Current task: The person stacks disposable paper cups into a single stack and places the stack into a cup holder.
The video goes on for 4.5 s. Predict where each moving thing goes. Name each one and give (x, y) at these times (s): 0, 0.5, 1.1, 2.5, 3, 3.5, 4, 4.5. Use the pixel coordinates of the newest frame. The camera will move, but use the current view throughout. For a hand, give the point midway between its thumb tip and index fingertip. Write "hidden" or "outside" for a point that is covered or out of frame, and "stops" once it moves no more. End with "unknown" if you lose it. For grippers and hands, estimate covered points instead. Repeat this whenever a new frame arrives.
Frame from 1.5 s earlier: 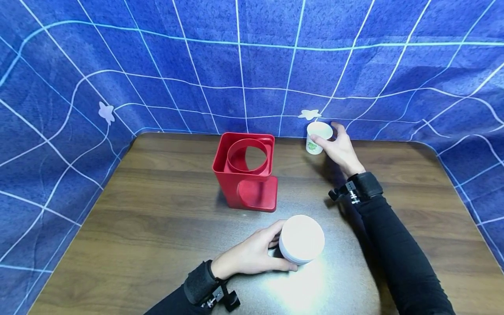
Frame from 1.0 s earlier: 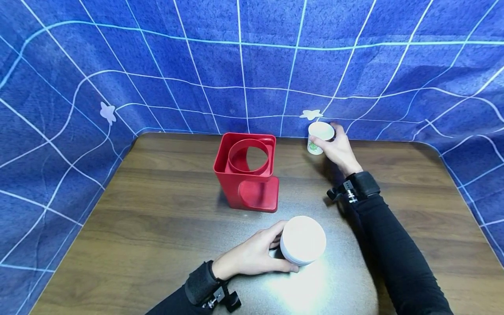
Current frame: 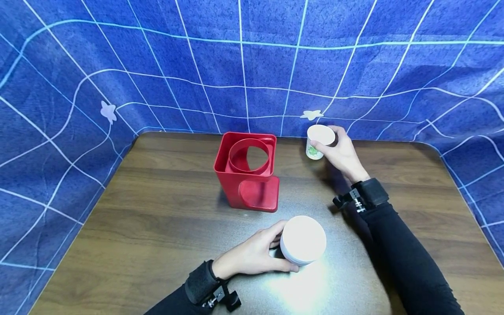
white paper cup with green logo: (319, 141) (327, 151) (339, 166) (347, 184) (349, 193) (350, 200) (344, 211) (338, 222)
right hand: (314, 135) (324, 146) (334, 161) (342, 182) (344, 192) (348, 201) (343, 212) (338, 223)

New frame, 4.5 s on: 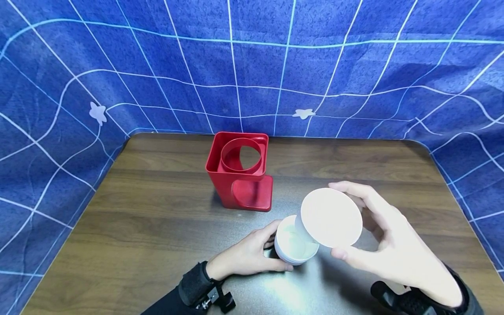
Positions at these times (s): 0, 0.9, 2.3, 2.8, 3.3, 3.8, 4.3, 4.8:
white paper cup with green logo: (329, 219) (316, 229) (304, 233) (301, 235) (299, 235) stops
right hand: (329, 220) (315, 231) (301, 234) (296, 235) (293, 236) (292, 237) (291, 239) (288, 236)

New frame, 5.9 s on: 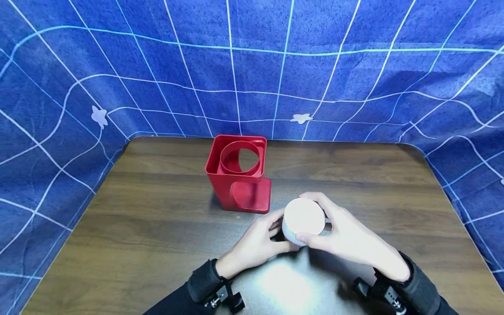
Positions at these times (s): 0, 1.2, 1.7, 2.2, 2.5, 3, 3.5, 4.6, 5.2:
white paper cup with green logo: (304, 218) (322, 192) (322, 192) (322, 192) (322, 192) (322, 192) (322, 192) (320, 189) (317, 167)
stack of white paper cups: (302, 223) (319, 200) (318, 201) (318, 200) (318, 200) (318, 200) (318, 200) (315, 198) (310, 179)
left hand: (293, 227) (301, 206) (296, 213) (265, 200) (215, 161) (198, 144) (204, 153) stops
right hand: (293, 218) (313, 188) (312, 188) (312, 188) (313, 188) (313, 189) (312, 189) (311, 186) (308, 164)

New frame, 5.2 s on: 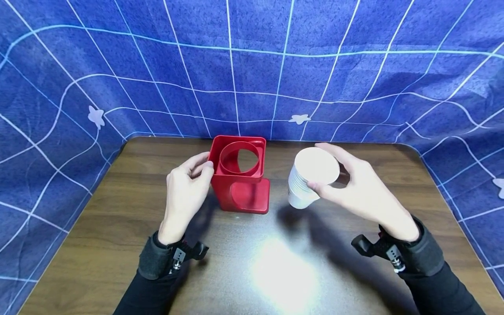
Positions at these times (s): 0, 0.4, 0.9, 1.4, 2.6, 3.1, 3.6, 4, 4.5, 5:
white paper cup with green logo: (317, 167) (320, 131) (295, 103) (251, 113) (237, 140) (240, 145) (241, 161) stops
stack of white paper cups: (310, 179) (307, 146) (281, 122) (246, 133) (237, 152) (241, 161) (243, 179) stops
left hand: (204, 157) (204, 155) (205, 157) (204, 157) (204, 158) (206, 158) (206, 159) (206, 157) (215, 174) (218, 179)
right hand: (308, 165) (307, 131) (284, 104) (241, 113) (229, 141) (233, 146) (240, 150) (258, 157) (258, 193) (255, 208)

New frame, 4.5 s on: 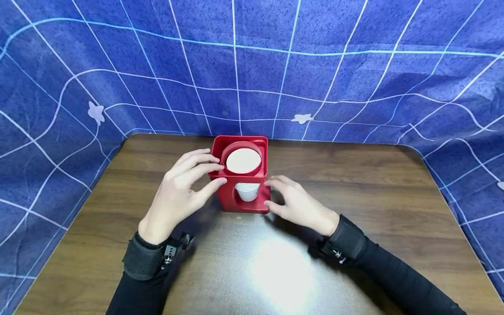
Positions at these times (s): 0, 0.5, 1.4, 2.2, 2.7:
white paper cup with green logo: (243, 160) (243, 160) (245, 149) (252, 129) (253, 119)
stack of white paper cups: (246, 179) (246, 179) (248, 168) (253, 149) (254, 140)
red plastic cup holder: (241, 174) (241, 174) (243, 164) (249, 146) (250, 137)
left hand: (217, 173) (220, 178) (223, 161) (232, 139) (235, 128)
right hand: (259, 193) (256, 208) (257, 199) (262, 182) (262, 170)

